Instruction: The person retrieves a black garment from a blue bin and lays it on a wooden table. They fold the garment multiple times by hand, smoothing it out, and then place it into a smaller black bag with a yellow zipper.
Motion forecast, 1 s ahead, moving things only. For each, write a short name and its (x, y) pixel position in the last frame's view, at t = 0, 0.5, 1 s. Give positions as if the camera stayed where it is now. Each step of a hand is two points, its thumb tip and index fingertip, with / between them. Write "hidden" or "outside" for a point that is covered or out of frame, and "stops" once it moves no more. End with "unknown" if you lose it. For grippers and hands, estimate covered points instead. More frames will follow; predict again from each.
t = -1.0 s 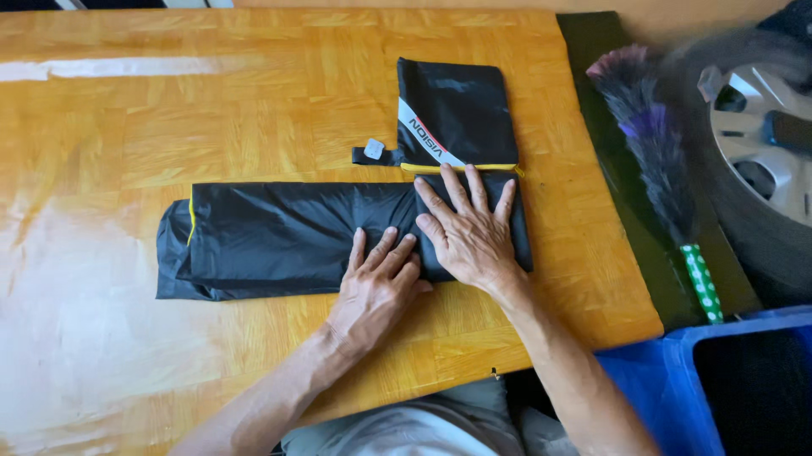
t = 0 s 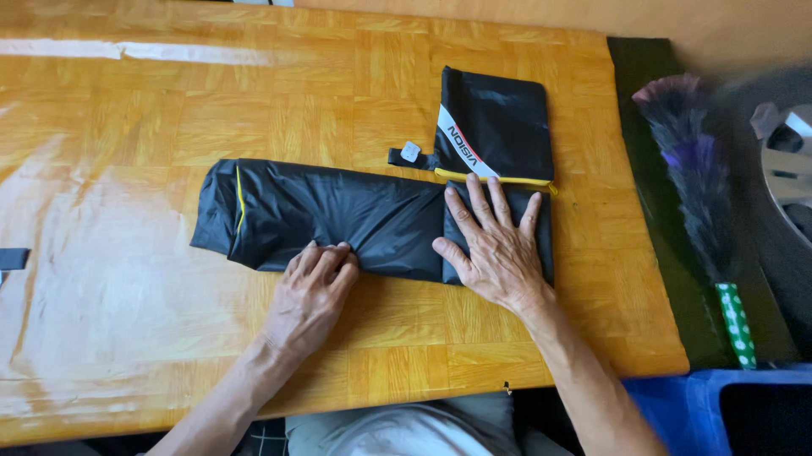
left hand: (346, 272)/(353, 262) (423, 261)/(441, 223) (425, 275)/(440, 242)

